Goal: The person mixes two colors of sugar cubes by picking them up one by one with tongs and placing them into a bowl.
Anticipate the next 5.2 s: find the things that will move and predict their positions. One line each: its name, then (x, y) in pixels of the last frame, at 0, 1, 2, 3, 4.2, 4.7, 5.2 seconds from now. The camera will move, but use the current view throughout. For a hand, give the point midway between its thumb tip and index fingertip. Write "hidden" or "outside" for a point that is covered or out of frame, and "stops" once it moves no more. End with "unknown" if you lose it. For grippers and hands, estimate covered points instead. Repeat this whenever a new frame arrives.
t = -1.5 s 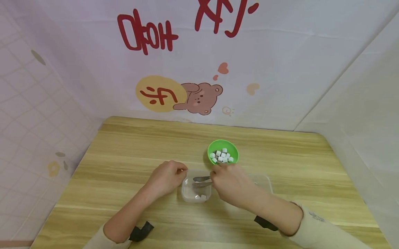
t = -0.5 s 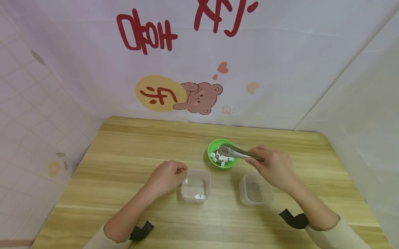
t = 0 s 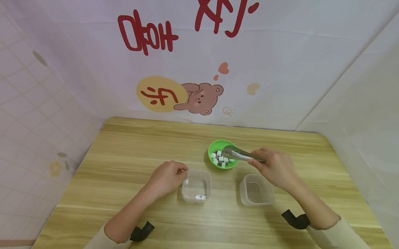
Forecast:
metal tongs: (243, 155) (235, 156) (207, 184) (203, 181) (212, 176) (232, 156) (250, 148)
white sugar cube: (199, 197) (199, 197) (199, 197) (199, 197) (197, 184) (212, 160) hidden
right hand: (250, 161) (243, 160) (221, 181) (218, 180) (224, 175) (241, 158) (258, 151)

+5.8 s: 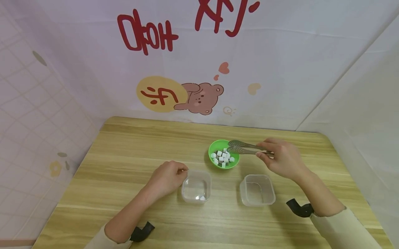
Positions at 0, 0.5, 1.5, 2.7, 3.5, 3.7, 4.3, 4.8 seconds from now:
metal tongs: (250, 149) (242, 154) (213, 181) (203, 189) (217, 175) (227, 169) (240, 153) (252, 147)
white sugar cube: (202, 199) (202, 199) (202, 199) hidden (200, 183) (206, 173) hidden hidden
right hand: (258, 151) (250, 155) (226, 179) (219, 186) (227, 176) (235, 170) (249, 156) (259, 153)

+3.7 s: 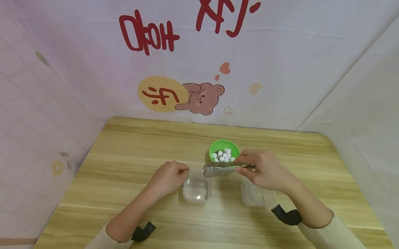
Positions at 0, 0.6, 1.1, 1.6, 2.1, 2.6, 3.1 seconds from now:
metal tongs: (228, 169) (241, 153) (253, 147) (270, 149) (277, 159) (277, 165) (276, 167)
right hand: (236, 170) (249, 156) (260, 153) (278, 158) (284, 166) (285, 171) (283, 174)

